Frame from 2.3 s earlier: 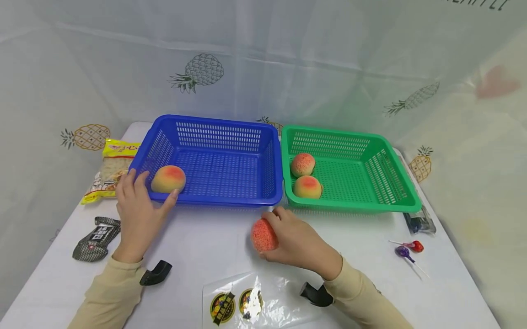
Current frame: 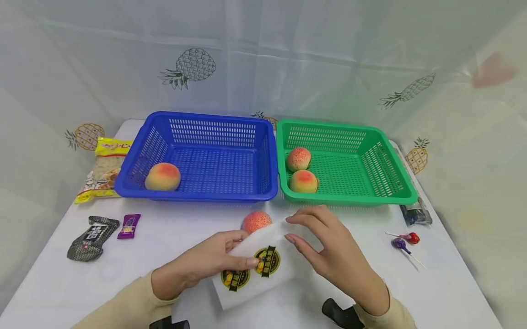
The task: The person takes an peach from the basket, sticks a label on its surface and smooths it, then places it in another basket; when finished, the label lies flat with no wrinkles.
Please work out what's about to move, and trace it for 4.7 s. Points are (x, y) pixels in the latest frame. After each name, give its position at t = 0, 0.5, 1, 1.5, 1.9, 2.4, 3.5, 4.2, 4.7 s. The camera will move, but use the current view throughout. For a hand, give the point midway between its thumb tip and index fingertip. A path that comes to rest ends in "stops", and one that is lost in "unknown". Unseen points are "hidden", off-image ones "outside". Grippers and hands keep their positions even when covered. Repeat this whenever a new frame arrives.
speckled pink peach: (256, 224) (256, 224) (256, 224) (256, 224) (256, 224) (258, 225) (267, 223) (266, 224) (265, 212)
white label backing sheet: (263, 261) (277, 227) (275, 221) (278, 250) (267, 284) stops
round black and yellow label: (267, 261) (281, 224) (281, 221) (300, 218) (300, 215) (292, 214) (282, 217) (277, 212) (274, 207)
round black and yellow label: (236, 276) (255, 249) (259, 238) (248, 266) (232, 286) stops
left hand: (258, 259) (270, 225) (270, 225) (262, 255) (245, 276) (259, 230) (272, 218) (266, 212) (263, 203)
right hand: (287, 235) (277, 239) (286, 240) (313, 223) (313, 216) (304, 216) (287, 234) (273, 241) (292, 222)

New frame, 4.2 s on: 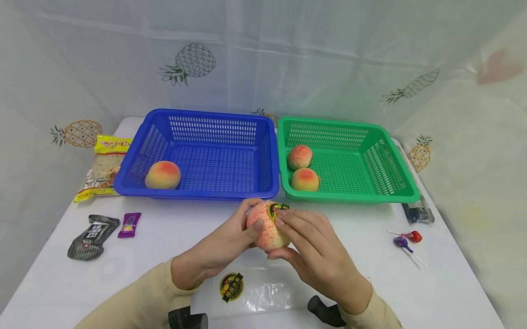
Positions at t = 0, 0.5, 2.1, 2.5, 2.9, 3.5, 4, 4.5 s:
speckled pink peach: (268, 226) (266, 213) (285, 180) (342, 173) (335, 181) (334, 182) (330, 184) (330, 184)
round black and yellow label: (279, 213) (276, 208) (297, 176) (313, 181) (324, 184) (342, 189) hidden hidden
left hand: (267, 213) (265, 204) (298, 181) (348, 174) (343, 178) (341, 176) (169, 171) (139, 179)
right hand: (275, 243) (295, 224) unknown

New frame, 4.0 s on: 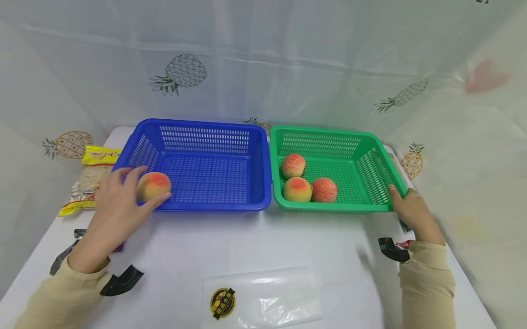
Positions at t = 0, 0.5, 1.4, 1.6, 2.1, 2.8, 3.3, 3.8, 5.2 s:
yellow peach with red blush: (154, 186) (154, 186) (140, 187) (139, 187) (175, 182) (234, 248) (228, 249) (225, 264) (225, 264)
white label backing sheet: (262, 297) (262, 297) (262, 297) (262, 297) (262, 297) (262, 297) (262, 297) (261, 302) (265, 208)
round black and yellow label: (222, 302) (222, 302) (222, 302) (222, 302) (222, 302) (222, 302) (222, 302) (222, 308) (268, 243)
left hand: (157, 182) (125, 190) (124, 190) unknown
right hand: (409, 189) (385, 177) (144, 182) (143, 183) (185, 178) (245, 245) (243, 246) (264, 242) (263, 254)

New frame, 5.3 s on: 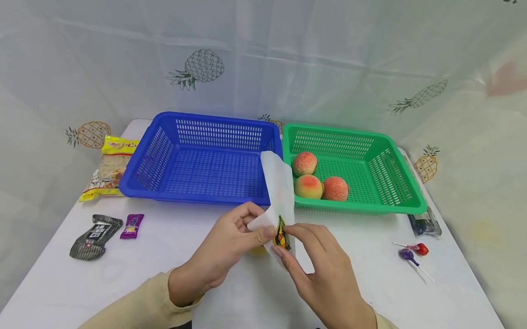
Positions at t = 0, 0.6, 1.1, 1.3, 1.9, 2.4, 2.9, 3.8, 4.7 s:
yellow peach with red blush: (258, 248) (258, 248) (258, 248) (258, 248) (258, 248) (274, 227) (273, 217) hidden hidden
white label backing sheet: (278, 201) (265, 212) (275, 278) (281, 301) (265, 297) stops
round black and yellow label: (282, 235) (282, 236) (356, 213) (337, 214) (301, 217) (293, 217) (286, 217) (286, 234) (283, 226)
left hand: (273, 228) (275, 231) (259, 282) (251, 289) (248, 250) (273, 232) (275, 229) (274, 238) (275, 220)
right hand: (280, 245) (285, 243) (381, 232) (355, 221) (311, 222) (302, 219) (294, 222) (279, 247) (286, 214)

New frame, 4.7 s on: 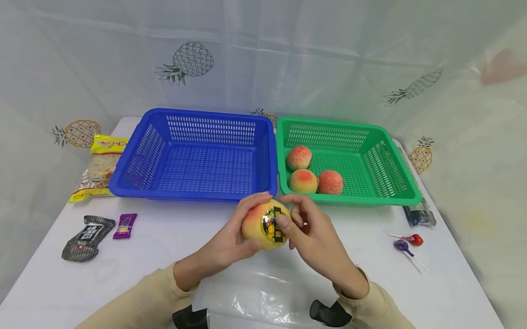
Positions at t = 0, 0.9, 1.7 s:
yellow peach with red blush: (265, 224) (266, 232) (316, 171)
round black and yellow label: (275, 225) (274, 233) (326, 172)
left hand: (268, 219) (271, 228) (326, 171)
right hand: (279, 212) (284, 215) (417, 176)

